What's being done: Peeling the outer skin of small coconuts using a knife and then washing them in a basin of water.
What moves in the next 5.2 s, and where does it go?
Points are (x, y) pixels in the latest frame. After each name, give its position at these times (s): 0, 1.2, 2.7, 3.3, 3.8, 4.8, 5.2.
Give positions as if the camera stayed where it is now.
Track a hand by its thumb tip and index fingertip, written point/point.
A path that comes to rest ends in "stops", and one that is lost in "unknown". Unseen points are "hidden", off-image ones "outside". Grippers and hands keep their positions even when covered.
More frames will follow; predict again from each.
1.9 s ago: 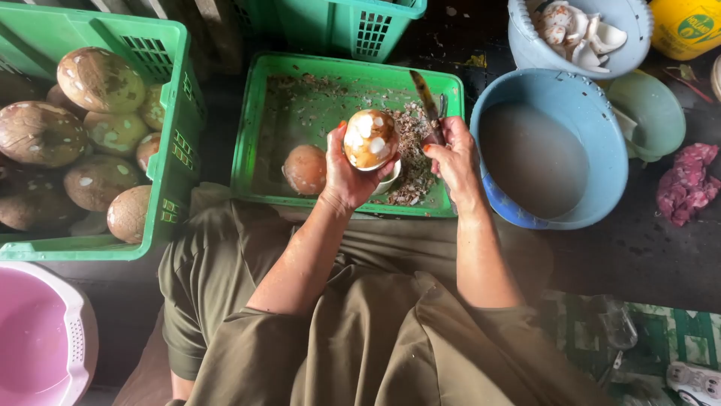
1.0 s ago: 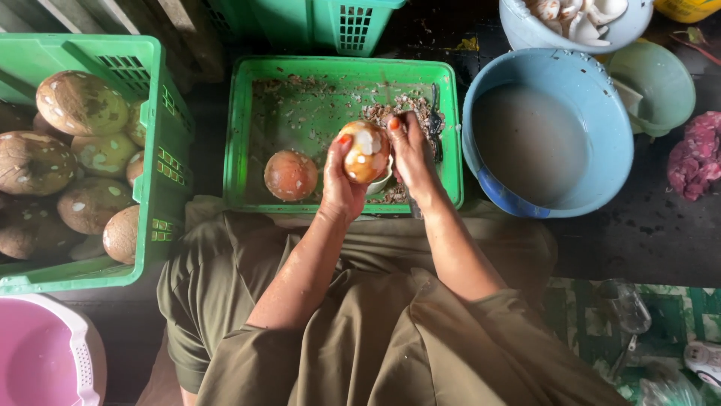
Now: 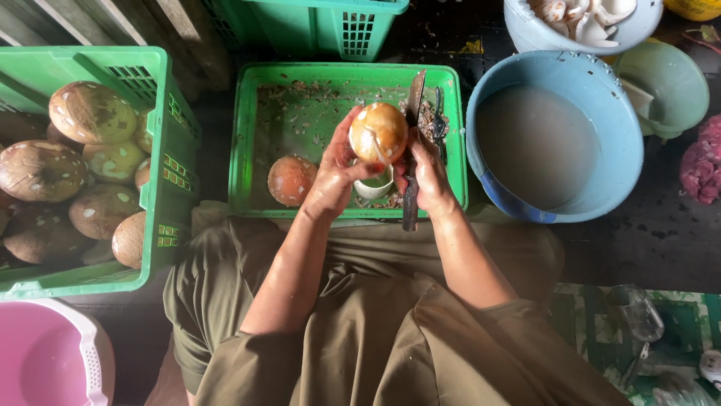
small partly peeled coconut: (379, 133) (361, 146) (369, 154) (384, 166) (373, 155) (377, 169) (375, 169)
large dark knife: (412, 141) (359, 162) (370, 153) (397, 122) (366, 149) (375, 155) (378, 157)
left hand: (391, 170)/(361, 106) (386, 163)/(355, 116) (397, 185)/(368, 130) (396, 194)/(384, 137) (390, 180)/(368, 130) (397, 191)/(366, 145) (396, 192)/(368, 148)
right hand: (420, 128)/(398, 151) (364, 177)/(383, 125) (376, 169)/(386, 139) (398, 136)/(404, 140) (378, 164)/(388, 142) (399, 156)/(397, 148) (385, 170)/(393, 161)

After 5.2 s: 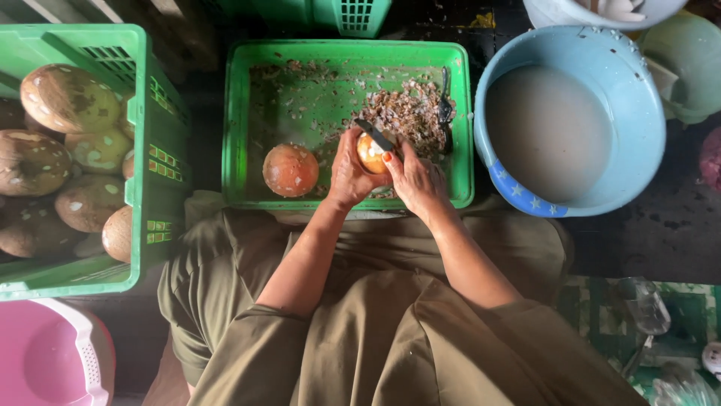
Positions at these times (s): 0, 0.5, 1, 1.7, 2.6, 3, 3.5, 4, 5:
small partly peeled coconut: (376, 151) (380, 151) (374, 151) (376, 150) (360, 151) (348, 142) (368, 151) (371, 152) (377, 150)
large dark knife: (380, 139) (414, 164) (410, 158) (370, 152) (421, 175) (421, 175) (421, 175) hidden hidden
small black peeler: (445, 108) (445, 108) (445, 108) (445, 108) (443, 104) (432, 114) (416, 120) (352, 149) (391, 111)
left hand: (399, 176)/(369, 128) (399, 181)/(342, 110) (390, 183)/(364, 126) (396, 166)/(367, 127) (377, 173)/(354, 126) (372, 162)/(334, 116) (388, 178)/(361, 122) (392, 169)/(370, 130) (405, 177)/(360, 118)
right hand: (387, 153)/(396, 143) (411, 132)/(403, 159) (405, 134)/(406, 168) (381, 169)/(395, 136) (435, 132)/(437, 125) (431, 129)/(435, 130) (413, 130)/(413, 112) (372, 158)/(367, 146) (389, 125)/(387, 131)

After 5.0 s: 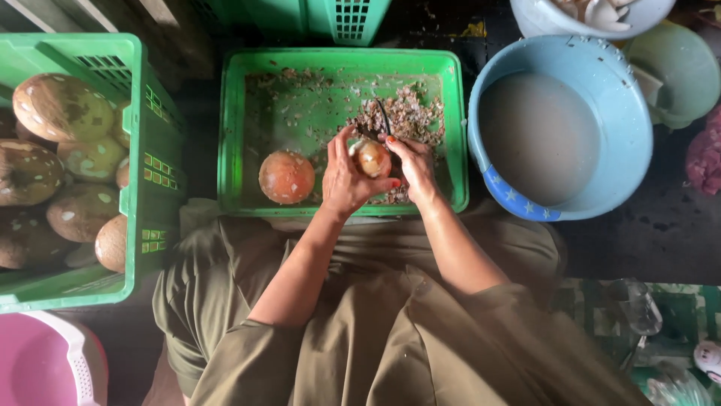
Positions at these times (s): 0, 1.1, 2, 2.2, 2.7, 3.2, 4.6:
small black peeler: (384, 122) (353, 156) (379, 135) (353, 146) (356, 135) (400, 117) (392, 139)
left hand: (399, 186)/(353, 127) (388, 182)/(374, 144) (389, 185)/(376, 140) (383, 178)/(374, 150) (388, 173)/(376, 139) (402, 191)/(371, 126) (399, 185)/(367, 133)
right hand: (382, 134)/(380, 141) (365, 168)/(367, 165) (375, 145)/(383, 145) (367, 161)/(363, 148) (375, 154)/(374, 152) (398, 127)/(391, 126) (389, 147)/(387, 150)

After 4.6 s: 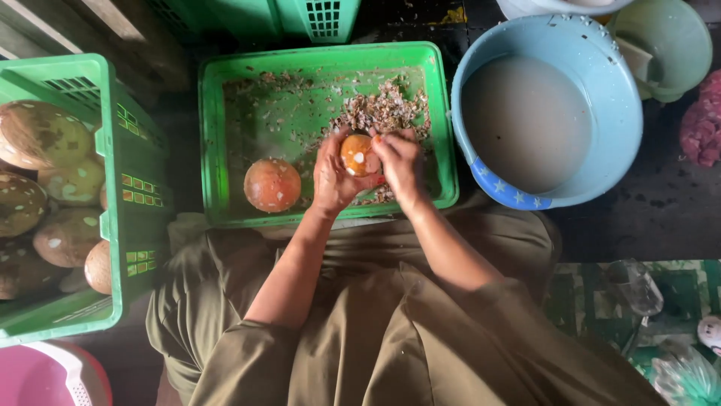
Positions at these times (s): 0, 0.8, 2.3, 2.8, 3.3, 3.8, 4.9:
small black peeler: (374, 132) (377, 118) (333, 165) (366, 129) (337, 135) (381, 111) (345, 134)
left hand: (386, 179)/(350, 127) (386, 185)/(338, 115) (371, 171)/(356, 138) (380, 183)/(355, 135) (378, 176)/(357, 139) (382, 172)/(348, 123) (379, 177)/(361, 133)
right hand: (372, 141)/(371, 144) (381, 134)/(380, 151) (339, 169)/(343, 168) (364, 134)/(361, 146) (353, 150)/(359, 156) (378, 124)/(373, 127) (367, 151)/(364, 151)

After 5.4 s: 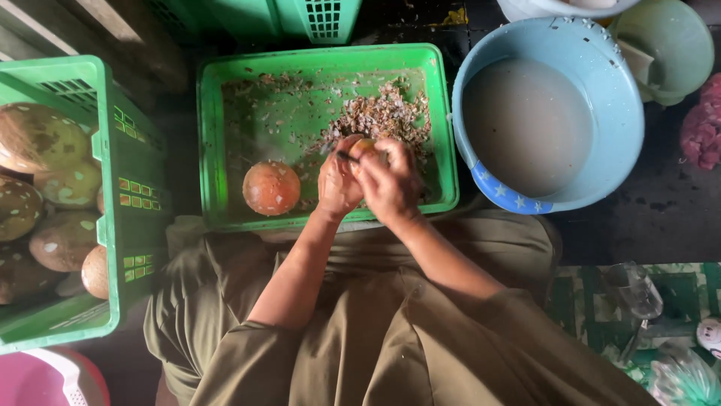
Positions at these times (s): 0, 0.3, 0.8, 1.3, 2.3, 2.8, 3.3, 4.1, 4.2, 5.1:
small black peeler: (347, 157) (344, 136) (357, 133) (369, 130) (379, 128) (338, 157) (375, 110) (336, 142) (369, 116) (388, 118)
left hand: (380, 172)/(363, 138) (377, 169)/(362, 144) (375, 167)/(360, 136) (387, 179)/(365, 135) (391, 187)/(353, 131) (381, 174)/(364, 141) (386, 181)/(364, 134) (377, 168)/(360, 133) (383, 184)/(362, 133) (385, 189)/(355, 143)
right hand: (356, 164)/(363, 166) (363, 155)/(364, 156) (359, 160)/(357, 154) (370, 137)/(374, 150) (380, 145)/(377, 154) (354, 165)/(353, 163) (376, 129)/(375, 146) (351, 156)/(355, 158) (376, 131)/(376, 137) (386, 132)/(382, 138)

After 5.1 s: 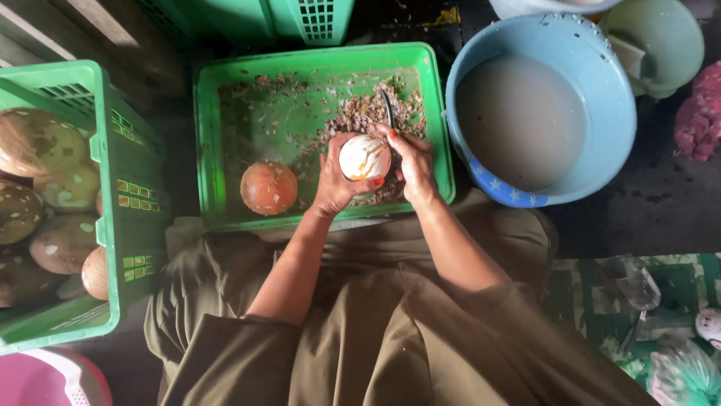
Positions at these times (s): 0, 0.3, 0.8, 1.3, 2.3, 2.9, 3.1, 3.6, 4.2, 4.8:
small black peeler: (388, 113) (378, 131) (334, 133) (347, 147) (368, 126) (391, 110) (391, 111) (374, 120) (364, 118) (374, 123)
left hand: (386, 183)/(356, 138) (386, 184)/(369, 129) (384, 183)/(357, 139) (385, 173)/(367, 135) (383, 161)/(366, 132) (384, 183)/(356, 125) (376, 178)/(360, 128) (381, 177)/(357, 129) (385, 178)/(362, 134) (384, 179)/(356, 128)
right hand: (386, 127)/(382, 133) (376, 144)/(372, 147) (349, 146)/(352, 140) (355, 161)/(360, 165) (373, 143)/(373, 148) (386, 121)/(380, 128) (385, 126)/(377, 125) (376, 140)/(372, 154) (367, 136)/(367, 144) (376, 137)/(376, 150)

